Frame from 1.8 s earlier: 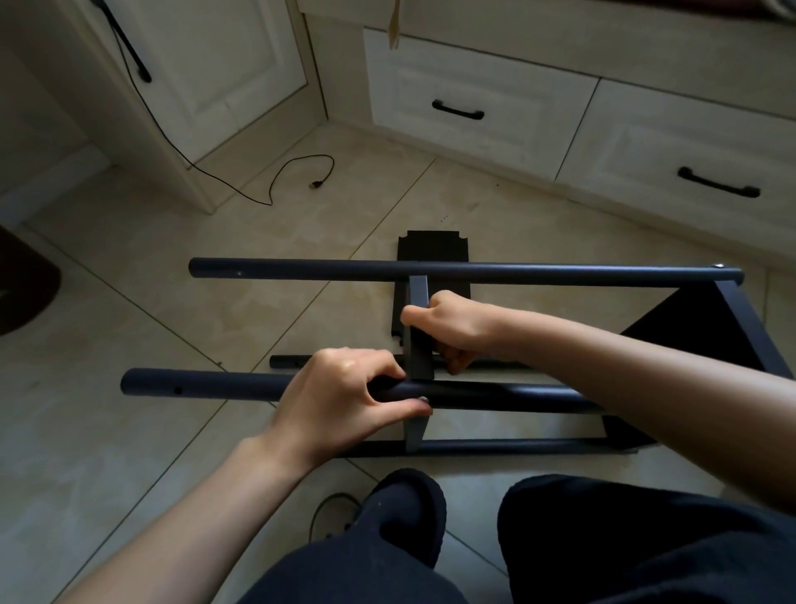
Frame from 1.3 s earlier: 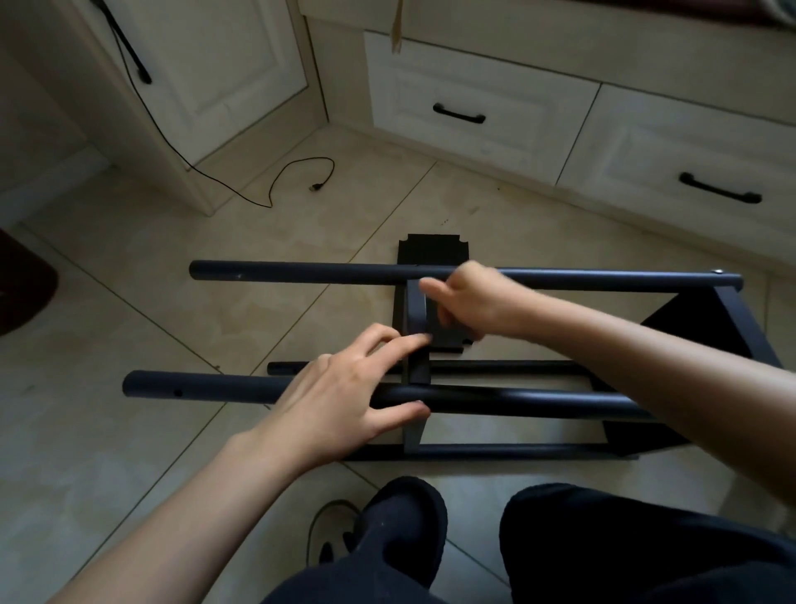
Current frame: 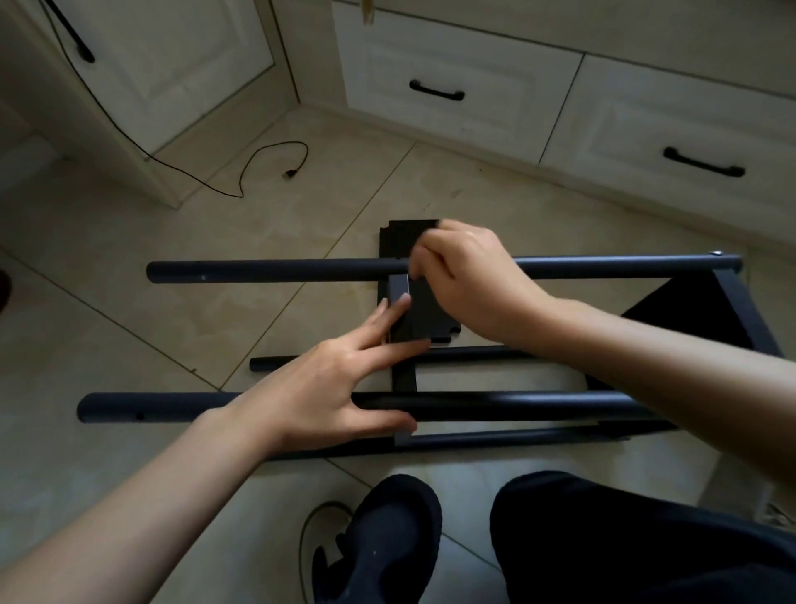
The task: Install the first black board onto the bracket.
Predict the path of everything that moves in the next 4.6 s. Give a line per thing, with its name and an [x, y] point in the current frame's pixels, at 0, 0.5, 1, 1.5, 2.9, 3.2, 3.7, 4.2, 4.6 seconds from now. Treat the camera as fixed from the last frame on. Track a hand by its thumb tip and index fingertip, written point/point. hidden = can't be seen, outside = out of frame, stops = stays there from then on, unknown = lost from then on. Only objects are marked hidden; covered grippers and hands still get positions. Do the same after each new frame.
left hand: [415, 423]/[435, 337] [419, 420]/[424, 305] [424, 408]/[426, 307] [424, 408]/[425, 307] [428, 409]/[427, 308] [423, 407]/[429, 308] [425, 412]/[427, 309] [426, 406]/[428, 306] [426, 403]/[430, 305]
right hand: [422, 246]/[419, 269] [405, 372]/[413, 393] [417, 355]/[411, 370] [423, 361]/[416, 371] [405, 371]/[403, 389] [411, 373]/[411, 392] [405, 370]/[409, 388] [414, 368]/[413, 381] [413, 364]/[415, 377]

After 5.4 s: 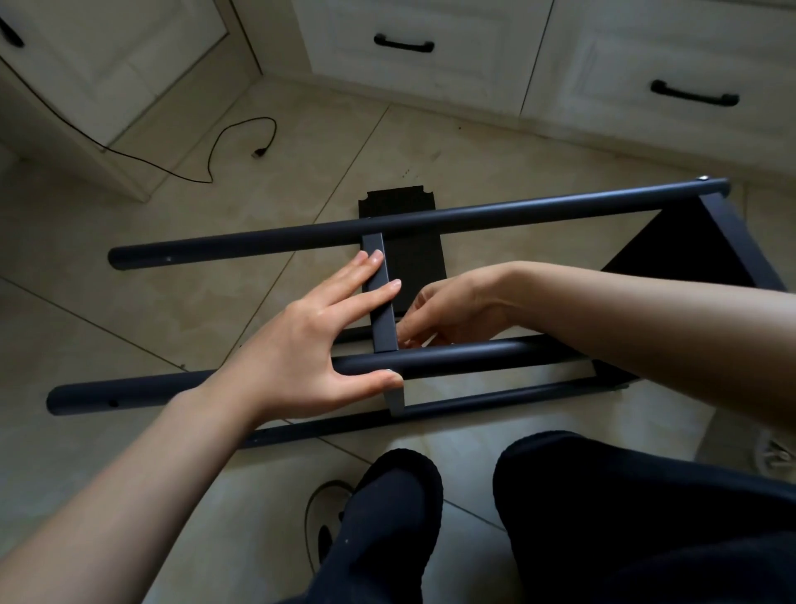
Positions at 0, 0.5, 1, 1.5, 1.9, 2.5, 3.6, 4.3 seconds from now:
black four-pole rack frame: [448, 328] [455, 327] [460, 330] [457, 333] [457, 332] [458, 333] [470, 329] [465, 323]
left hand: [401, 379]/[401, 273] [403, 382]/[399, 276] [402, 387]/[401, 283] [400, 390]/[401, 285] [400, 388]/[404, 283] [400, 389]/[401, 284] [350, 385]/[357, 396] [332, 339]/[337, 330]
right hand: [391, 341]/[391, 354] [392, 340]/[391, 352] [387, 336]/[396, 351] [391, 347]/[392, 358] [388, 346]/[390, 358] [391, 345]/[393, 358] [445, 220]/[438, 214] [445, 208]/[437, 199]

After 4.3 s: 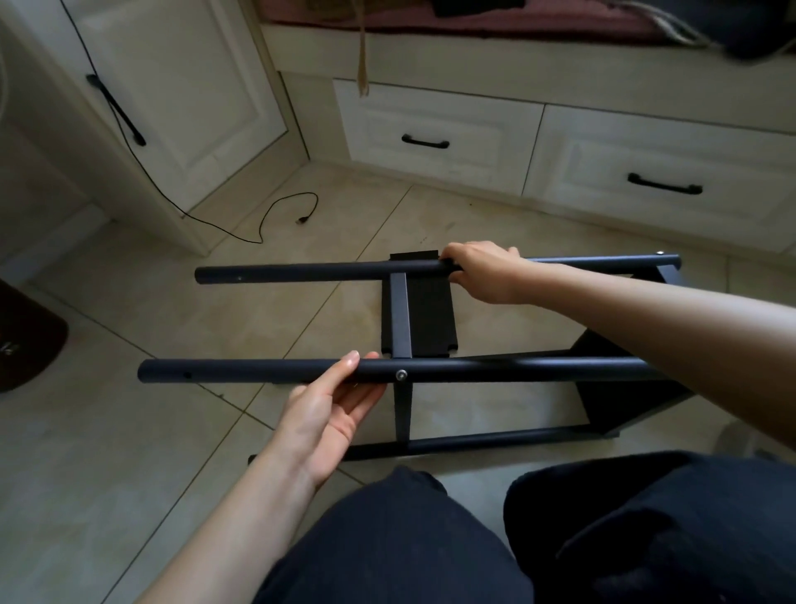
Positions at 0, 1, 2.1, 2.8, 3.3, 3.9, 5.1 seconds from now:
black four-pole rack frame: [463, 359] [654, 205] [719, 307] [700, 308] [722, 296] stops
black shelf board: [402, 349] [667, 167] [732, 278] [665, 273] [683, 263] [697, 263] [721, 278]
left hand: [359, 362]/[363, 357] [663, 116]/[635, 77] [585, 288]/[579, 309] [682, 364]/[668, 367] [706, 351]/[690, 343] [708, 355]/[723, 357] [752, 397]/[742, 362]
right hand: [450, 270]/[445, 263] [747, 241]/[764, 221] outside outside outside outside [785, 500]/[772, 492]

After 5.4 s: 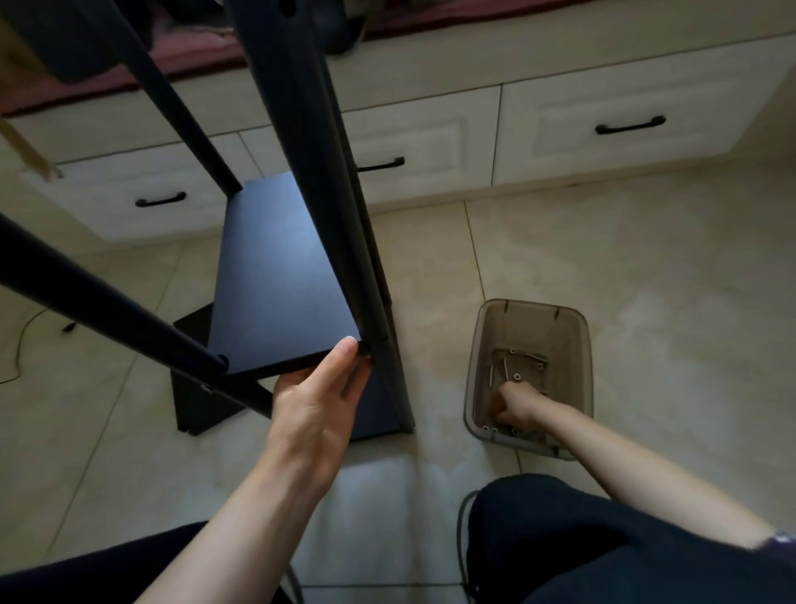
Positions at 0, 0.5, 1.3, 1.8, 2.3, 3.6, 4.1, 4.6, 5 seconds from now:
black four-pole rack frame: [296, 293] [295, 293] [287, 286] [290, 290] [282, 291] [276, 296] stops
silver screw: hidden hidden [412, 347] [398, 353] [398, 351] [391, 347] stops
left hand: [350, 342]/[348, 322] [363, 353]/[357, 329] [358, 343]/[363, 323] [361, 337]/[363, 325] [356, 337]/[363, 328] [351, 344]/[370, 329] [350, 341]/[366, 327] stops
right hand: [499, 417]/[499, 403] [501, 413]/[496, 405] [424, 354]/[417, 356] [398, 370]/[405, 368] [400, 370]/[407, 368] [384, 349]/[390, 350] [378, 352]/[395, 354] stops

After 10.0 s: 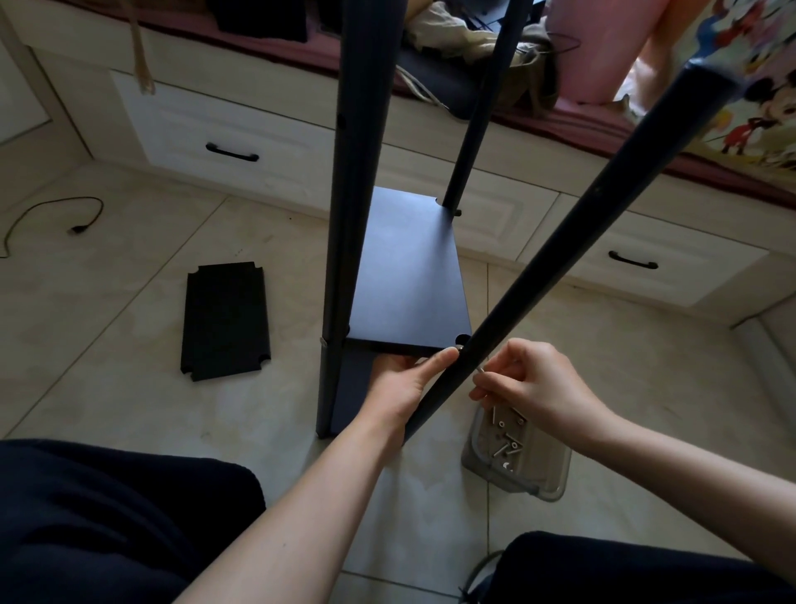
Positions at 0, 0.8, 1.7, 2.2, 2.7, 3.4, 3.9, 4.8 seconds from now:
left hand: [459, 345]/[451, 344] [457, 355]/[453, 349] [454, 352]/[462, 339] [451, 357]/[461, 344] [427, 372]/[422, 374] [470, 369]/[451, 326] [448, 372]/[438, 322] [443, 366]/[421, 320]
right hand: [473, 375]/[486, 378] [466, 372]/[464, 354] [454, 371]/[460, 323] [448, 374]/[450, 330] [448, 379]/[433, 334] [457, 322]/[447, 343] [439, 320]/[432, 347] [432, 331]/[421, 356]

